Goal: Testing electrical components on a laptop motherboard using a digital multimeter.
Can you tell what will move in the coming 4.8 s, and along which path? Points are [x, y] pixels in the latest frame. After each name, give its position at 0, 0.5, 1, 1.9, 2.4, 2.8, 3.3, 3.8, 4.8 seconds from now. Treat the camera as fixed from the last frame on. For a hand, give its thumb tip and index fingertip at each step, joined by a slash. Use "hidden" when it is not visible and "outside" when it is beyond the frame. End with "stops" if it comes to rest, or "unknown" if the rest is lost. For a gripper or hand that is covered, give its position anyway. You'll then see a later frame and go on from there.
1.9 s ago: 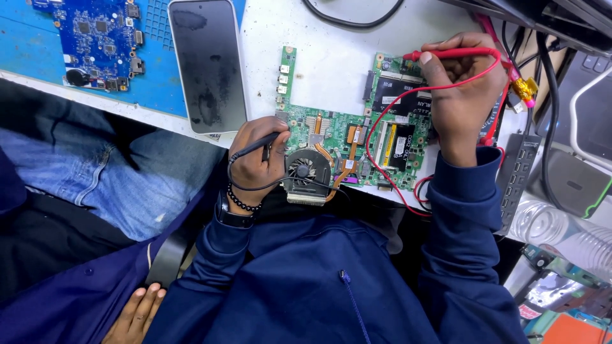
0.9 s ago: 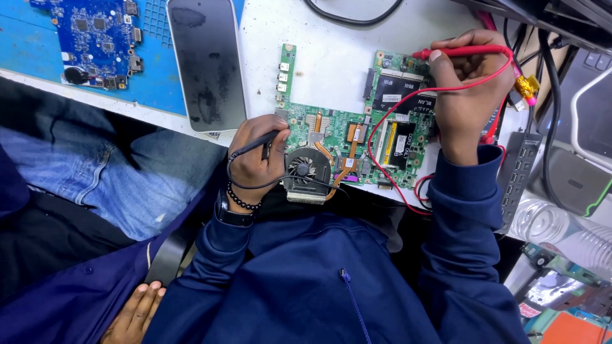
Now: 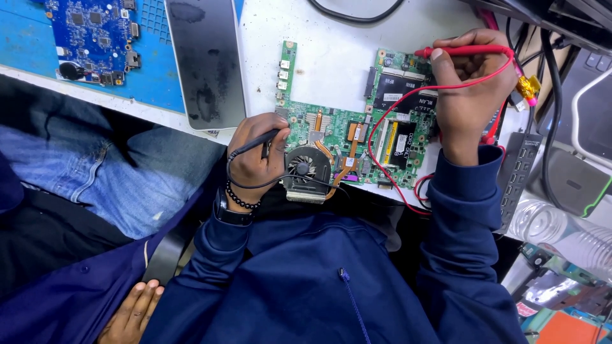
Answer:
red multimeter probe: [462, 51] [462, 51] [462, 53] [469, 52] [467, 51] [470, 52] [498, 47] [486, 54] [477, 53]
right hand: [439, 50]/[458, 43] [439, 50]/[457, 46] [439, 52]/[457, 46] [448, 53]/[462, 48] [446, 53]/[461, 48] [448, 53]/[464, 49] [464, 46]/[488, 44] [463, 53]/[479, 47] [459, 53]/[471, 50]

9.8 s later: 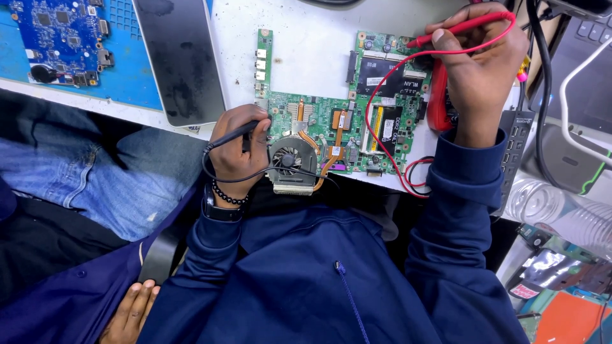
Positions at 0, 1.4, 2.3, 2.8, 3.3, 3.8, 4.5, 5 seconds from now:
red multimeter probe: [457, 28] [476, 25] stops
right hand: [437, 27]/[450, 25] [457, 28]/[465, 22] [456, 29]/[462, 23] [456, 28]/[461, 23] [461, 20]/[467, 20] [457, 28]/[462, 23] stops

